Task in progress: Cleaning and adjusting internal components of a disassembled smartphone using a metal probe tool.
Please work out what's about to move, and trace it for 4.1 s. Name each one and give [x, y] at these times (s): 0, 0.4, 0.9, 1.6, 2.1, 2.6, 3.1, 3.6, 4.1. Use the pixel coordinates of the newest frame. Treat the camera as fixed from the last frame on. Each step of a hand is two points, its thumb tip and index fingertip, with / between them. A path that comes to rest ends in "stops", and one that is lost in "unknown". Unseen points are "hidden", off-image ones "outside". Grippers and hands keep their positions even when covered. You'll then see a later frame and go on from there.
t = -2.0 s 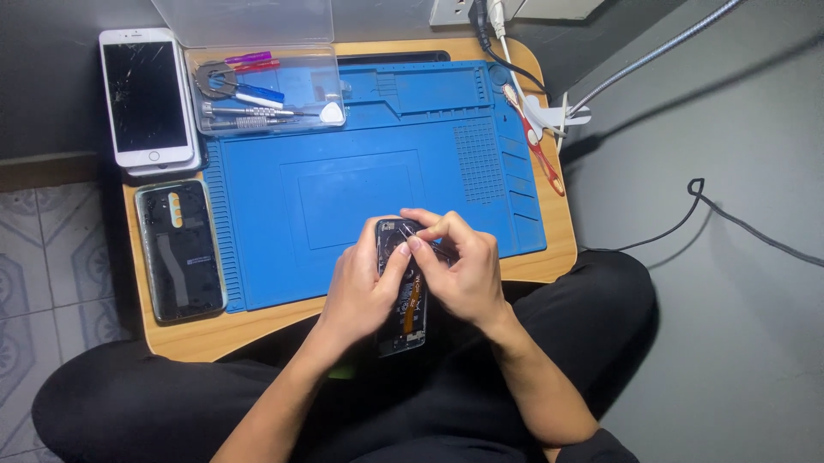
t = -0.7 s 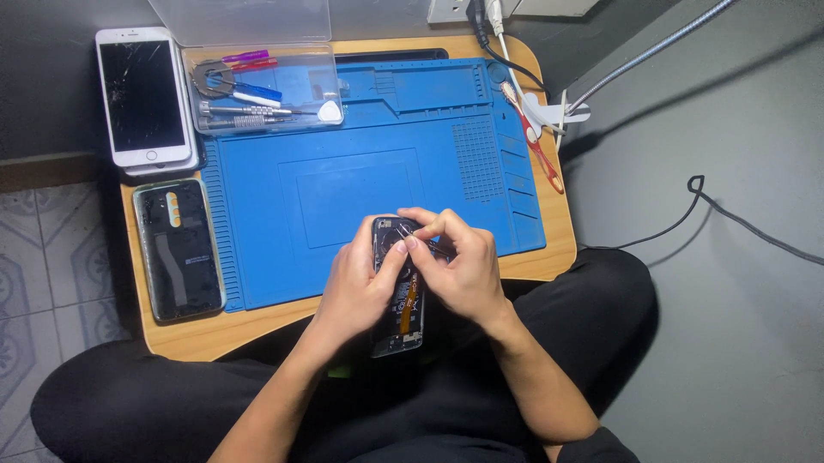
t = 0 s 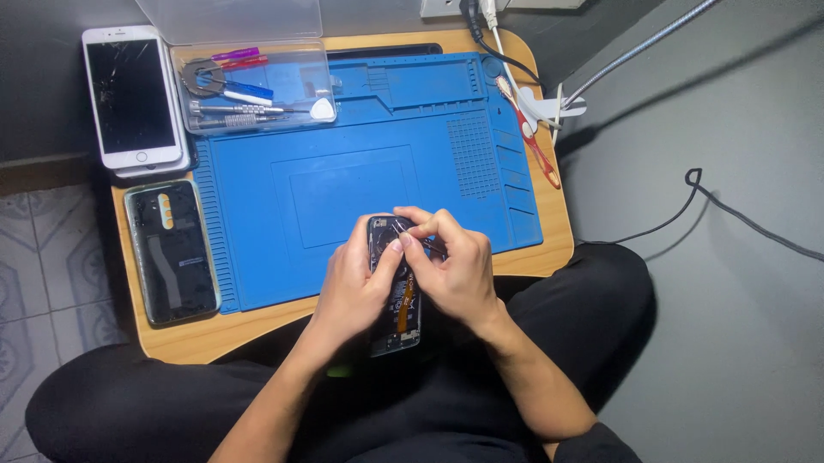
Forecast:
metal probe tool: [412, 237] [413, 237] [413, 236] [413, 238] [412, 239] [413, 239] [411, 238] [411, 236] [393, 229]
right hand: [406, 236]/[410, 239] [409, 235]/[414, 239] [409, 236]/[414, 239] [408, 238]/[414, 241] [406, 238]/[414, 241] [406, 237]/[413, 240] [405, 236]/[410, 239] [404, 235]/[409, 239] [388, 231]/[396, 231]

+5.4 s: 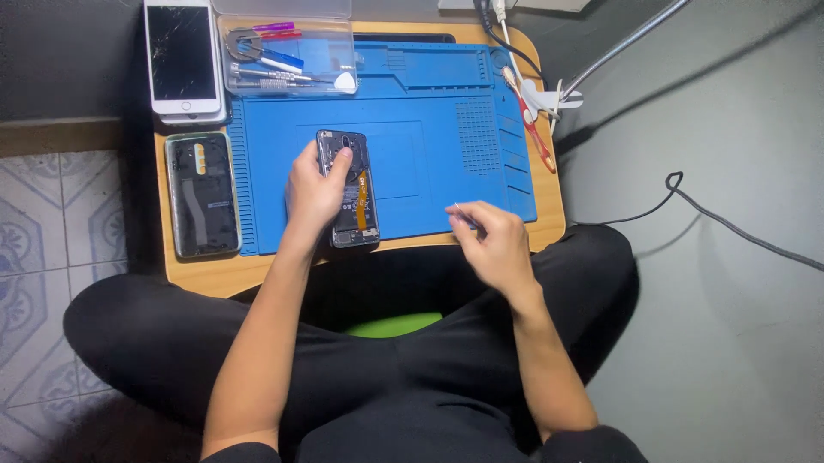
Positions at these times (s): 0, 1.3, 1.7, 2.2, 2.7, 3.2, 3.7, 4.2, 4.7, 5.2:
metal probe tool: [469, 221] [456, 229] [451, 170] [421, 156] [416, 136] [415, 139] [413, 131] [412, 131] stops
left hand: [346, 152]/[341, 156] [351, 155]/[347, 157] [348, 151]/[347, 152] [351, 155]/[352, 155] [361, 163]/[351, 157] [363, 161]/[351, 156] [362, 157]/[351, 155] [366, 158]/[355, 155] stops
right hand: [454, 221]/[446, 218] [444, 231]/[446, 227] [432, 170]/[432, 172] [412, 156]/[415, 158] [413, 139]/[414, 131] [406, 141]/[409, 138] [410, 128]/[401, 126] [405, 128]/[400, 129] [406, 135]/[395, 129] [410, 136]/[399, 143]

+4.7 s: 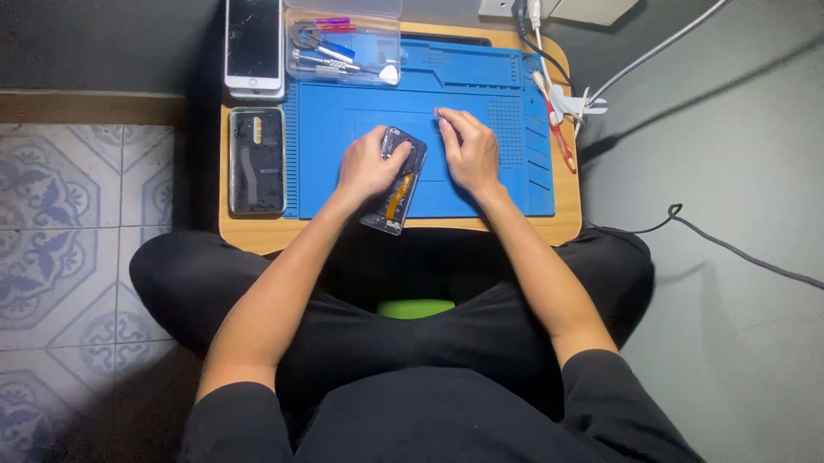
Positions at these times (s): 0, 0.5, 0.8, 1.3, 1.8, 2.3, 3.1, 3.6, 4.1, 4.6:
metal probe tool: [445, 121] [449, 123] [443, 123] [440, 138] [429, 135] [428, 132] [423, 135] stops
left hand: [405, 147]/[393, 146] [406, 147]/[393, 147] [404, 147]/[396, 145] [402, 141]/[402, 140] stops
right hand: [446, 120]/[436, 116] [450, 121]/[438, 129] [448, 127]/[433, 133] [431, 131]/[426, 136] [420, 132]/[413, 126] [426, 131]/[415, 115] [419, 134]/[410, 121] stops

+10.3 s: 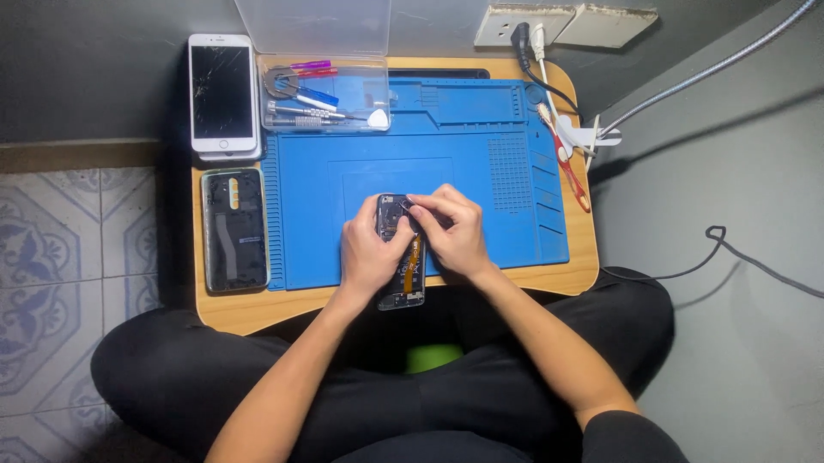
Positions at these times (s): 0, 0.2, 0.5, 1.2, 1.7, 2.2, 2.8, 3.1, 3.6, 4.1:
left hand: [404, 219]/[397, 201] [403, 219]/[397, 201] [403, 219]/[396, 201] [402, 220]/[396, 202] [403, 219]/[395, 200] [403, 219]/[395, 201] [401, 219]/[395, 201] [403, 219]/[395, 201] [403, 218]/[395, 201] [391, 205]/[392, 206]

